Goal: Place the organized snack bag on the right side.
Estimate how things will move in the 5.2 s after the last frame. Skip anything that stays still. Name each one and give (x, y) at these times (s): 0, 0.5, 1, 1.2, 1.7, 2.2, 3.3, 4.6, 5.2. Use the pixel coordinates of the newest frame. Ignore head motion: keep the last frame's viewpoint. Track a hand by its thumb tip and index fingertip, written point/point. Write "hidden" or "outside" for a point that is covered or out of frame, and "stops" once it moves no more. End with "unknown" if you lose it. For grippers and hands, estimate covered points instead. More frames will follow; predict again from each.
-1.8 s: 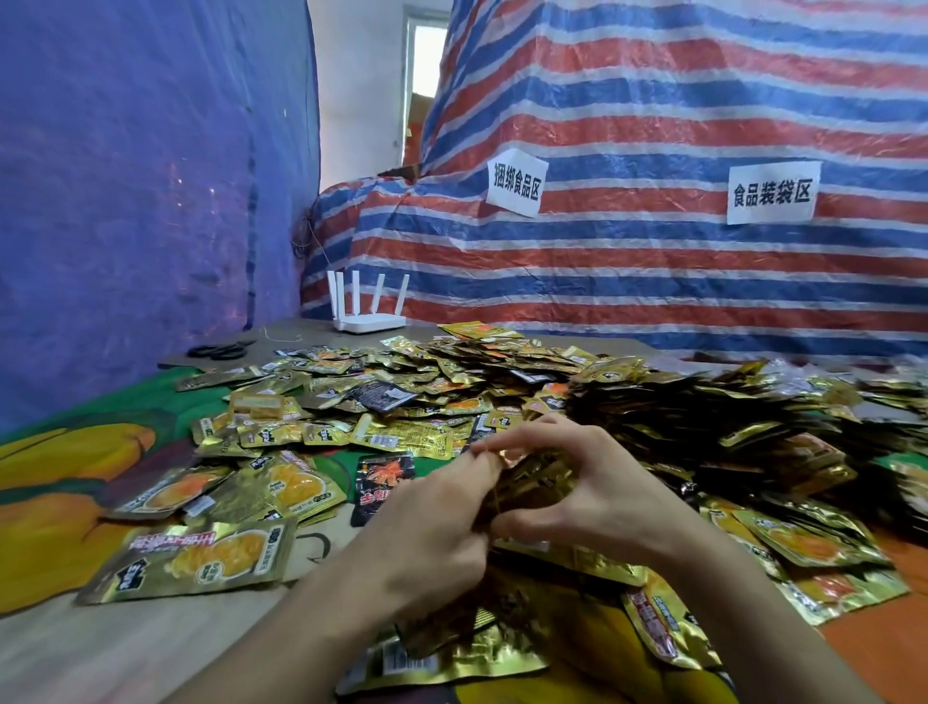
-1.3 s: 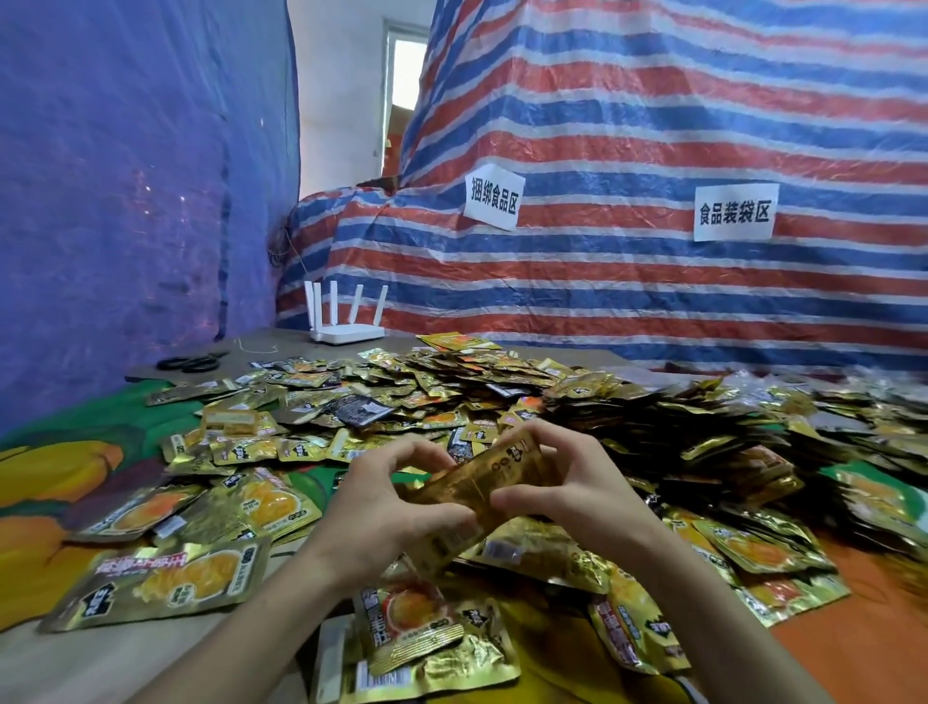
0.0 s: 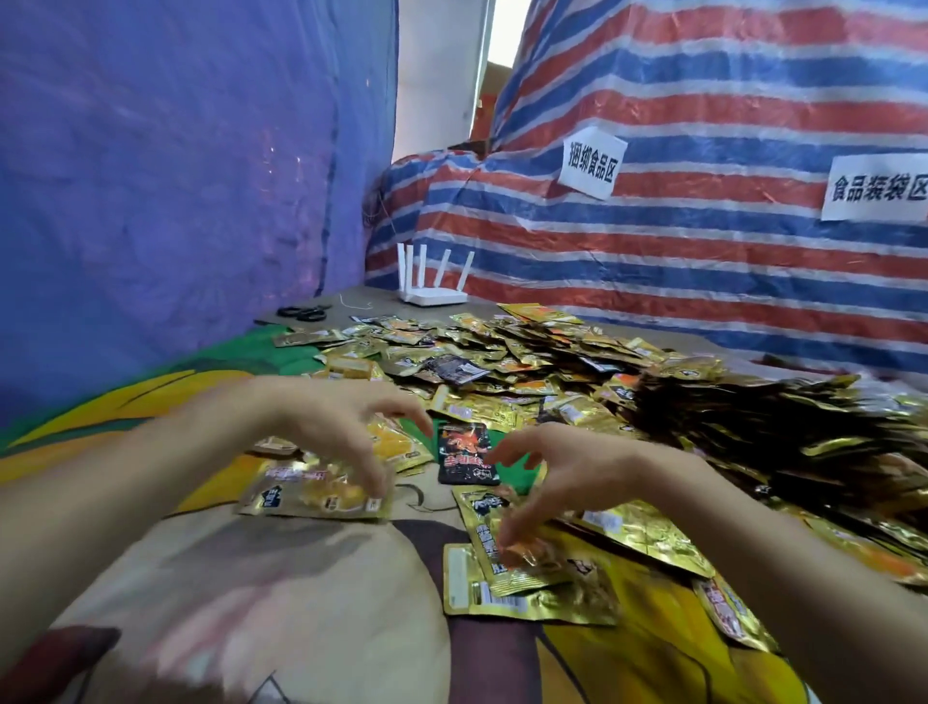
bundle of gold and orange snack bags: (510, 544) (523, 549) (496, 508) (519, 492) (516, 435) (532, 419) (520, 433) (534, 446) (536, 451)
right hand: (493, 531)/(482, 461) (500, 617)/(479, 493) (520, 541)/(497, 507) (532, 506)/(496, 482) (517, 423)/(523, 400) (534, 416)/(531, 399) (536, 415)/(526, 403) (553, 438)/(533, 417) outside

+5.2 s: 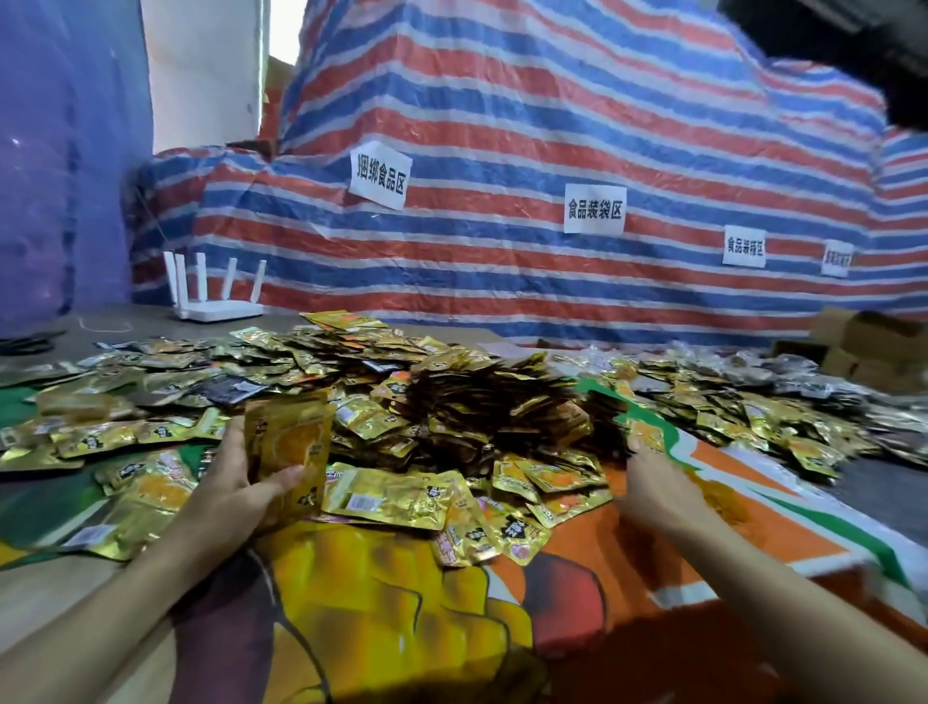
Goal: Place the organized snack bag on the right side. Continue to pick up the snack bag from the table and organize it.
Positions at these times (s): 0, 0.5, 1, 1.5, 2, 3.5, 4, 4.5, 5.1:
bundle of gold and orange snack bags: (287, 457) (286, 454) (276, 457) (266, 448) (256, 450) (316, 443) (312, 440) (301, 411) (391, 399)
thin rubber band: hidden hidden (320, 405) (309, 434) (311, 406) (292, 443) hidden hidden hidden
left hand: (304, 467)/(287, 425) (302, 465)/(290, 430) (299, 464)/(296, 438) (260, 451)/(280, 432) (275, 450)/(296, 431) (317, 473)/(321, 434) (319, 465)/(301, 433) (270, 424)/(277, 425) (209, 419)/(216, 423)
right hand: (629, 488)/(630, 485) (595, 455)/(598, 462) (315, 407)/(306, 424) (336, 425)/(336, 428) (322, 428)/(319, 383) (290, 472)/(279, 408) (284, 443)/(311, 387) (327, 440)/(324, 423) (373, 399)/(410, 387)

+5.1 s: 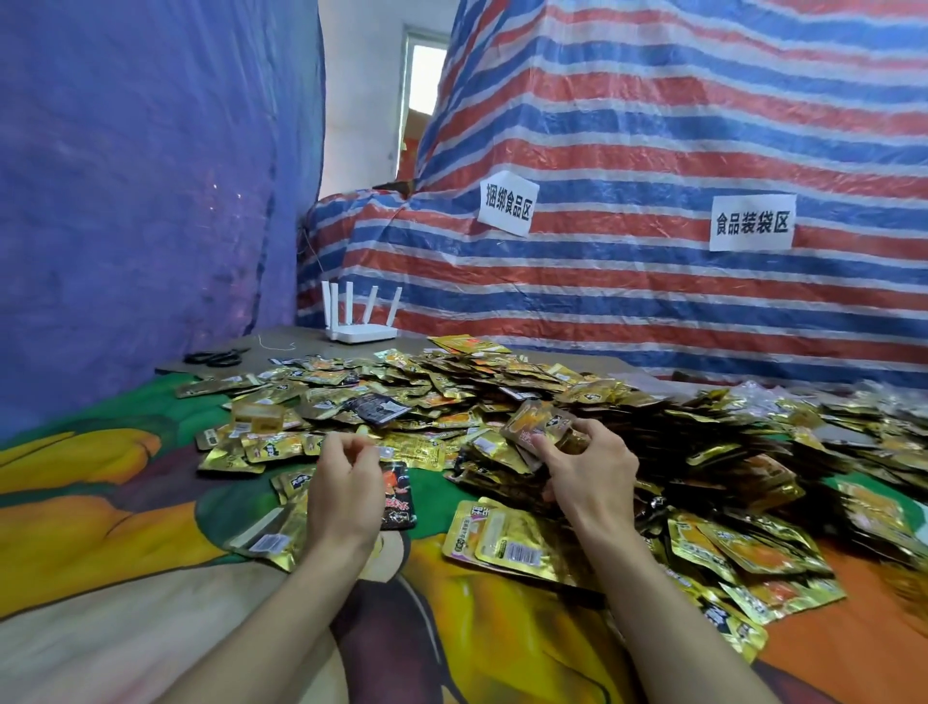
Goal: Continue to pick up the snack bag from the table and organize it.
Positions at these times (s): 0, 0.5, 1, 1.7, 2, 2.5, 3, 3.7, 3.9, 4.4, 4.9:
bundle of gold and black snack bags: (287, 523) (287, 523) (307, 508) (305, 457) (320, 453) (375, 495) (366, 490) (369, 445) (413, 440) stops
left hand: (371, 438)/(377, 443) (320, 487)/(260, 480) (338, 526)/(317, 450) (315, 486)/(300, 434) (304, 478)/(309, 427) (356, 516)/(348, 462) (311, 515)/(297, 469) (265, 374)/(291, 366) (289, 309)/(298, 300) (393, 421)/(402, 442) (420, 431)/(408, 432)
right hand: (526, 430)/(563, 419) (465, 436)/(488, 401) (359, 499)/(404, 430) (380, 460)/(381, 450) (412, 486)/(409, 464) (411, 502)/(412, 448) (418, 494)/(413, 442) (429, 479)/(442, 447) (434, 474)/(441, 440) (433, 440)/(445, 434) (413, 477)/(407, 427)

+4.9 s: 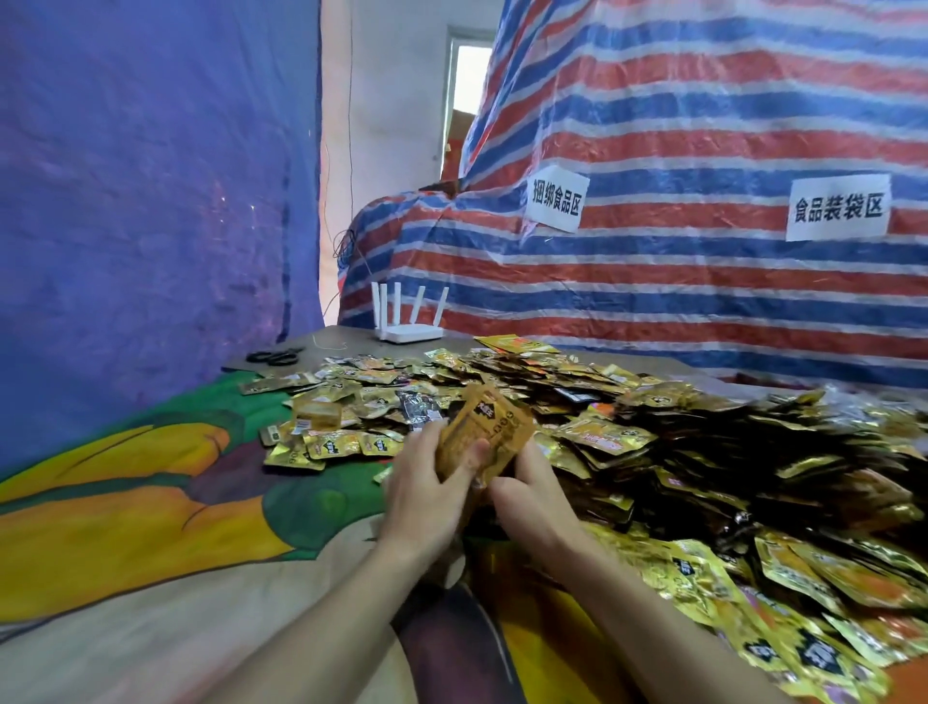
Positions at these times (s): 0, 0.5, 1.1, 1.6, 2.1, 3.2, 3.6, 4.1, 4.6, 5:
bundle of gold and black snack bags: (483, 443) (492, 466) (530, 475) (637, 509) (570, 497) (562, 502) (551, 489) (518, 470) (492, 483) (494, 486)
thin rubber band: hidden hidden hidden hidden hidden hidden (861, 532) (548, 431) (531, 477) (545, 469)
left hand: (481, 433)/(466, 434) (493, 484)/(488, 450) (525, 472)/(524, 444) (639, 533)/(622, 460) (569, 505)/(556, 469) (562, 500)/(554, 471) (553, 483)/(545, 454) (524, 463)/(530, 441) (484, 472)/(508, 449) (490, 476)/(514, 459)
right hand: (474, 481)/(467, 428) (490, 428)/(479, 424) (506, 423)/(526, 391) (618, 436)/(611, 416) outside outside (875, 498)/(874, 513) (544, 414)/(537, 428) (586, 456)/(588, 477) (623, 439)/(625, 460)

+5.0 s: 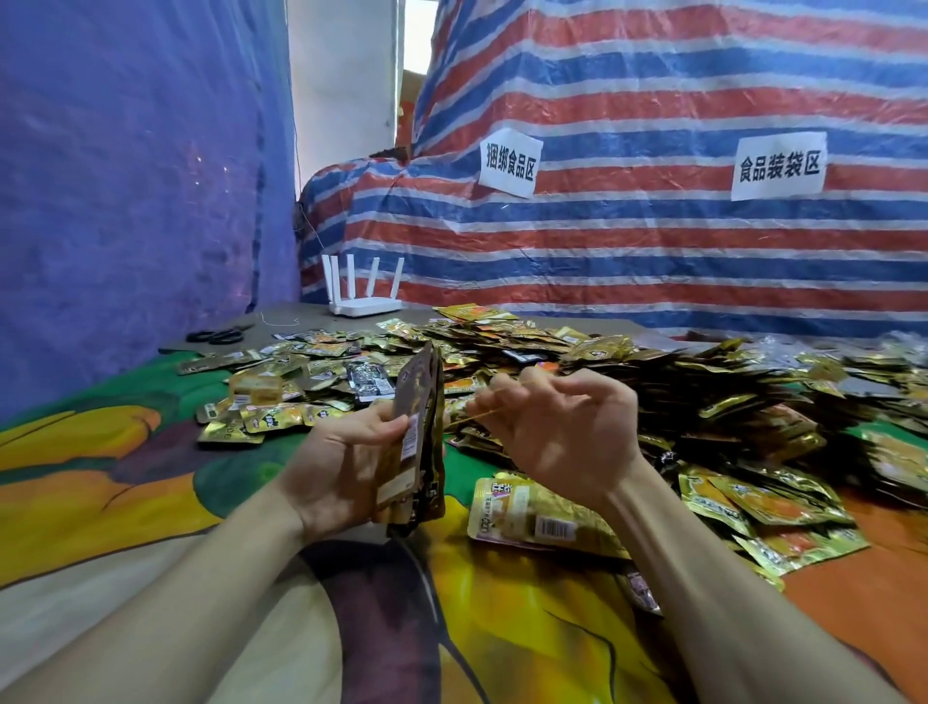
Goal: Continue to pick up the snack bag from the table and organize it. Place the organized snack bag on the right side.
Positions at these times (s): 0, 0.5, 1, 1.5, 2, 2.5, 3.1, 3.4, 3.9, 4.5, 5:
bundle of gold and black snack bags: (413, 438) (397, 421) (400, 403) (416, 426) (394, 426) (395, 434) (466, 447) (502, 468) (464, 476) stops
thin rubber band: (467, 420) (456, 394) hidden hidden hidden hidden hidden hidden hidden hidden hidden
left hand: (416, 431)/(442, 414) (397, 404)/(416, 401) (393, 391)/(414, 393) (415, 401)/(442, 400) (399, 415)/(414, 411) (392, 414)/(406, 412) (461, 440)/(458, 438) (485, 428)/(453, 480) (365, 412)/(335, 394) (284, 433)/(302, 408) (303, 419)/(323, 404)
right hand: (541, 385)/(542, 406) (459, 407)/(464, 347) (386, 454)/(415, 370) (449, 402)/(445, 376) (497, 477)/(493, 468) (519, 470)/(500, 476) (564, 414)/(536, 400) (546, 395)/(540, 389) (515, 439)/(505, 441) (370, 405)/(416, 367) (373, 439)/(412, 417)

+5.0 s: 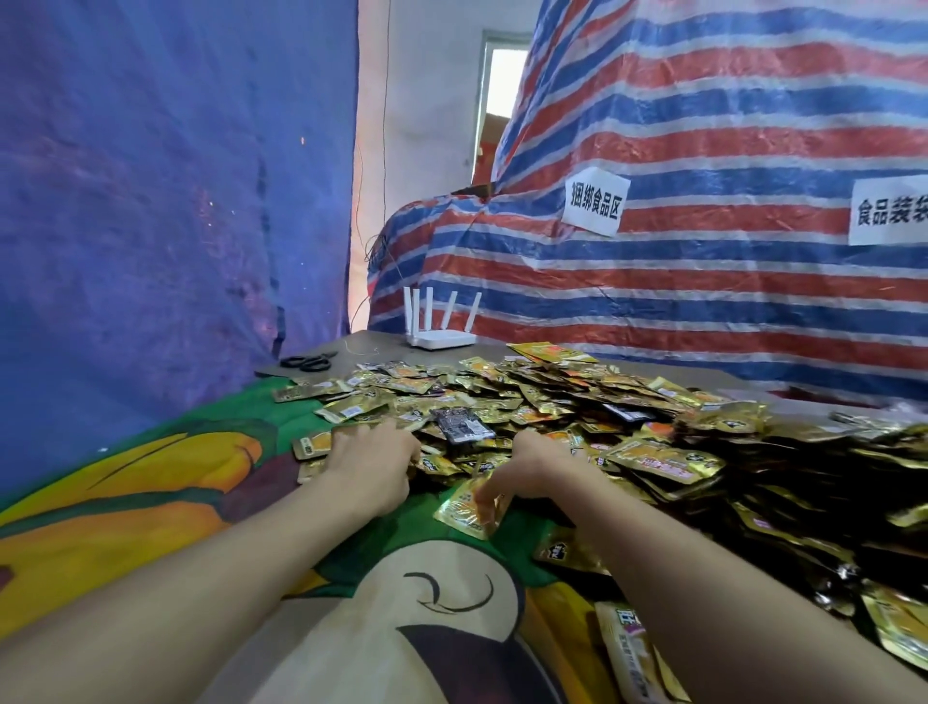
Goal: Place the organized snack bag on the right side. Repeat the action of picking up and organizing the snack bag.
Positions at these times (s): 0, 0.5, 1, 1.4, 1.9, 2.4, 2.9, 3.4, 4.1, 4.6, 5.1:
bunch of gold and yellow snack bags: (473, 505) (458, 463) (452, 478) (433, 477) (421, 480) (521, 461) (509, 500) (469, 503) (473, 520) (491, 547) (445, 551)
left hand: (399, 467)/(418, 451) (410, 416)/(400, 391) (389, 469)/(369, 418) (333, 505)/(358, 455) (328, 529)/(333, 494) (412, 457)/(413, 449) (475, 497)/(501, 497) (502, 490)/(516, 486) (486, 527)/(493, 493) (508, 525)/(542, 505) (493, 516)/(533, 489)
right hand: (468, 496)/(510, 475) (485, 495)/(510, 468) (495, 473)/(495, 458) (469, 477)/(461, 447) (466, 485)/(453, 466) (532, 453)/(529, 442) (534, 489)/(546, 456) (491, 501)/(494, 435) (647, 543)/(652, 535) (545, 481)/(545, 480) (543, 497)/(546, 504)

